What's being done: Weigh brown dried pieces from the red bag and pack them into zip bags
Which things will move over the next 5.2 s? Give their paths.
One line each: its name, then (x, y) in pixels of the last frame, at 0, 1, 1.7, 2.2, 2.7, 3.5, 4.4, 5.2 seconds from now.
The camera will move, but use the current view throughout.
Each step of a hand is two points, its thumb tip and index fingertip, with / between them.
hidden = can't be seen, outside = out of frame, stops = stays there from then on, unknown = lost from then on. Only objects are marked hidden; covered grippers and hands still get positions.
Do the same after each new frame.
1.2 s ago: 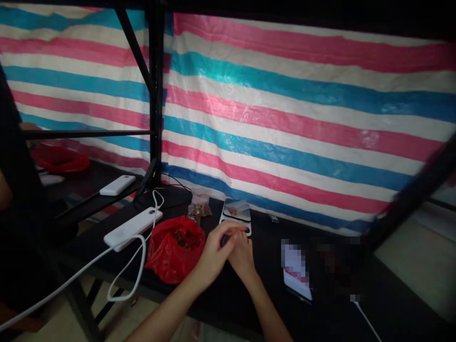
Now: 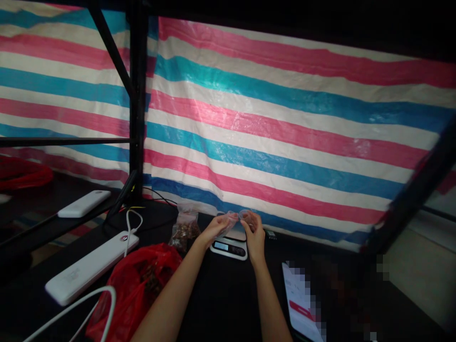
red plastic bag of dried pieces: (137, 290) (137, 290) (137, 290) (121, 327) (182, 283) (181, 272) stops
small clear plastic cup: (247, 219) (254, 220) (227, 223) (162, 290) (197, 256) (191, 260) (207, 237) (258, 221)
small clear zip bag of dried pieces: (228, 222) (233, 221) (226, 233) (226, 233) (226, 233) (226, 233) (226, 233) (238, 226)
left hand: (231, 221)/(237, 218) (240, 225)/(238, 213) (211, 228)/(213, 222) (149, 277)/(162, 251) (175, 247)/(180, 238) (179, 235)/(181, 233) (178, 248)/(176, 235) (246, 234)/(244, 221)
right hand: (243, 222)/(247, 213) (254, 222)/(258, 214) (230, 225)/(232, 220) (168, 300)/(164, 283) (200, 266)/(192, 251) (195, 268)/(187, 256) (204, 244)/(205, 230) (258, 223)/(262, 221)

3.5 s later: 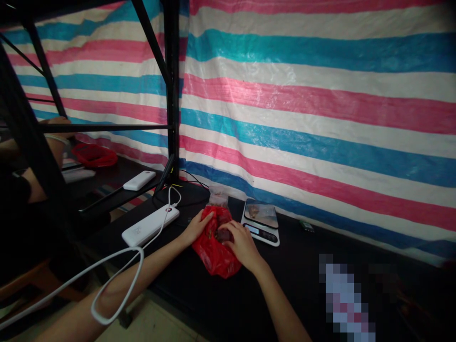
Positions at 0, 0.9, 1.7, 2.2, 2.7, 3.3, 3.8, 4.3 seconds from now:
small clear plastic cup: (224, 235) (239, 217) (294, 208) (295, 205) (282, 203) (270, 208) (289, 205) (288, 208)
small clear zip bag of dried pieces: (259, 212) (259, 212) (271, 210) (271, 209) (266, 209) (260, 210) (262, 212) (267, 212)
left hand: (213, 212)/(214, 211) (211, 222)/(209, 211) (278, 219)/(276, 207) (279, 216)/(281, 208) unknown
right hand: (227, 242)/(219, 230) (237, 222)/(236, 210) (294, 210)/(298, 208) (297, 207)/(300, 202) (285, 206)/(284, 198) (272, 208)/(268, 199) (294, 207)/(298, 203) (295, 211)/(297, 209)

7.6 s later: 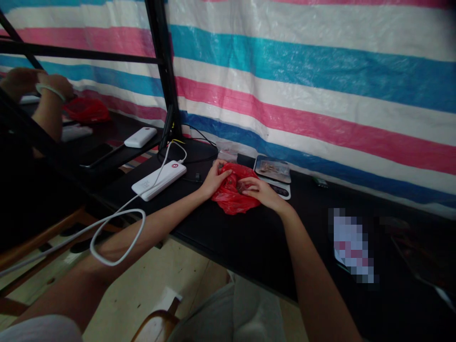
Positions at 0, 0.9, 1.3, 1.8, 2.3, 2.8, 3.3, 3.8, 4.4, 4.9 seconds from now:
red plastic bag of dried pieces: (234, 189) (236, 194) (235, 194) (233, 195) (234, 194) (233, 193) (233, 198) stops
small clear plastic cup: (242, 186) (254, 184) (248, 184) (246, 185) (246, 183) (249, 176) (295, 161) (318, 164) (310, 164) (310, 160)
small clear zip bag of dried pieces: (273, 169) (273, 169) (273, 169) (273, 169) (273, 169) (273, 169) (273, 169) (280, 167) (288, 166) (288, 169)
left hand: (232, 171)/(228, 166) (227, 173)/(230, 176) (231, 176)/(233, 179) (232, 173)/(231, 174) (232, 173)/(234, 174) (231, 171)/(233, 173) (256, 172)/(264, 162) (288, 178)/(288, 166) (299, 168)/(302, 165) (300, 172)/(302, 170)
right hand: (243, 192)/(239, 183) (253, 190)/(249, 181) (253, 191)/(245, 183) (248, 190)/(243, 181) (248, 189)/(244, 179) (251, 183)/(251, 172) (302, 162)/(300, 152) (325, 169)/(314, 166) (320, 166)/(320, 160) (320, 163)/(319, 153)

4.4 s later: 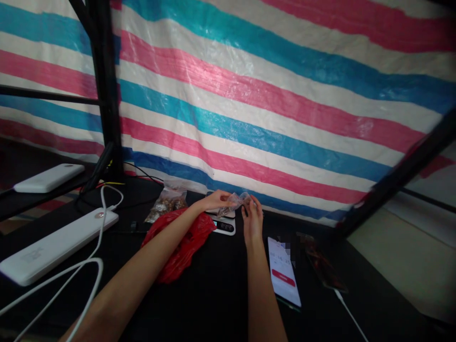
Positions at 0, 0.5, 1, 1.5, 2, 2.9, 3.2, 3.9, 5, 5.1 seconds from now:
red plastic bag of dried pieces: (181, 245) (181, 245) (181, 245) (181, 245) (175, 247) (194, 257) (193, 247) (187, 245) (182, 247) (179, 250)
small clear plastic cup: (245, 199) (243, 198) (248, 197) (230, 200) (177, 242) (202, 237) (204, 234) (198, 237) (202, 232) (206, 230)
small clear zip bag of dried pieces: (229, 203) (229, 206) (225, 191) (219, 203) stops
left hand: (236, 205)/(239, 202) (237, 208)/(240, 206) (231, 196)/(231, 191) (206, 199)/(210, 191) (186, 222)/(193, 210) (192, 236)/(191, 226) (189, 223)/(189, 217) (195, 222)/(196, 216) (184, 221)/(189, 214) (175, 230)/(183, 218)
right hand: (251, 202)/(251, 196) (248, 200)/(249, 191) (253, 199)/(254, 192) (234, 202)/(237, 200) (186, 236)/(176, 227) (205, 240)/(200, 227) (204, 239)/(200, 229) (198, 244)/(195, 232) (204, 247)/(204, 227) (208, 241)/(208, 222)

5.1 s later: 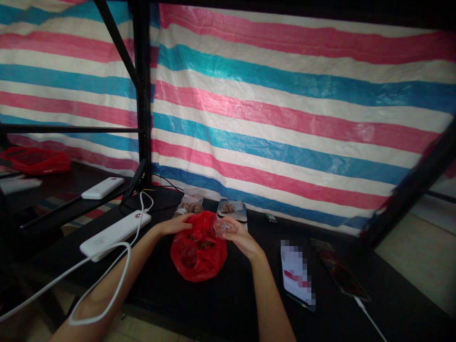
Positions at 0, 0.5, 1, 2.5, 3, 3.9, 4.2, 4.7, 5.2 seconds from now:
red plastic bag of dried pieces: (199, 247) (203, 249) (203, 249) (203, 249) (201, 265) (209, 244) (209, 239) (206, 245) (208, 247)
small clear plastic cup: (221, 228) (257, 203) (249, 206) (252, 205) (207, 257) (221, 243) stops
left hand: (195, 228)/(201, 219) (238, 211)/(235, 196) (245, 212)/(243, 204) (237, 202)/(234, 188) (206, 241)/(211, 230) (211, 229)/(213, 229) (212, 220)/(211, 221) (210, 227)/(212, 231) (209, 228)/(215, 230)
right hand: (223, 237)/(222, 221) (258, 205)/(260, 202) (252, 207)/(255, 202) (255, 206)/(257, 204) (213, 258)/(205, 250) (225, 249)/(221, 228) (221, 245)/(220, 229) (221, 246)/(220, 233) (225, 248)/(219, 238)

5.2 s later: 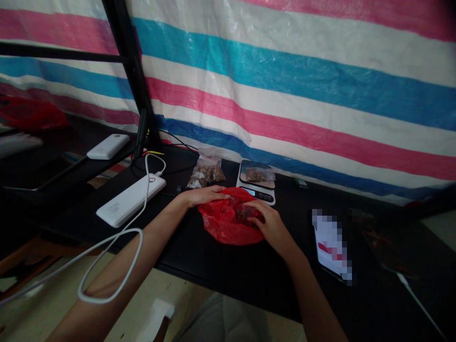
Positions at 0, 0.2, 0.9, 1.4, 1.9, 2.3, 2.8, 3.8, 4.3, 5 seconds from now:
red plastic bag of dried pieces: (232, 217) (234, 219) (232, 216) (235, 221) (235, 221) (235, 221) (235, 221) (219, 232) (227, 228) (239, 230)
small clear plastic cup: (245, 213) (246, 216) (249, 207) (285, 174) (283, 166) (268, 156) (291, 160) (252, 242) (257, 227) (261, 218)
small clear zip bag of dried pieces: (257, 175) (257, 175) (257, 175) (257, 175) (264, 169) (255, 163) (253, 167) (247, 172) stops
left hand: (233, 198)/(238, 198) (234, 200)/(240, 199) (233, 194)/(234, 189) (259, 180)/(255, 160) (273, 179)/(272, 167) (269, 165)/(269, 156) (260, 175)/(262, 161) (242, 205)/(236, 201) (241, 191)/(241, 195) (249, 194)/(251, 196)
right hand: (251, 218)/(244, 207) (254, 222)/(245, 212) (250, 215)/(248, 203) (289, 179)/(287, 170) (289, 169)/(288, 164) (274, 157)/(268, 149) (294, 167)/(298, 152) (258, 251)/(254, 233) (261, 231)/(260, 221) (261, 220)/(261, 212)

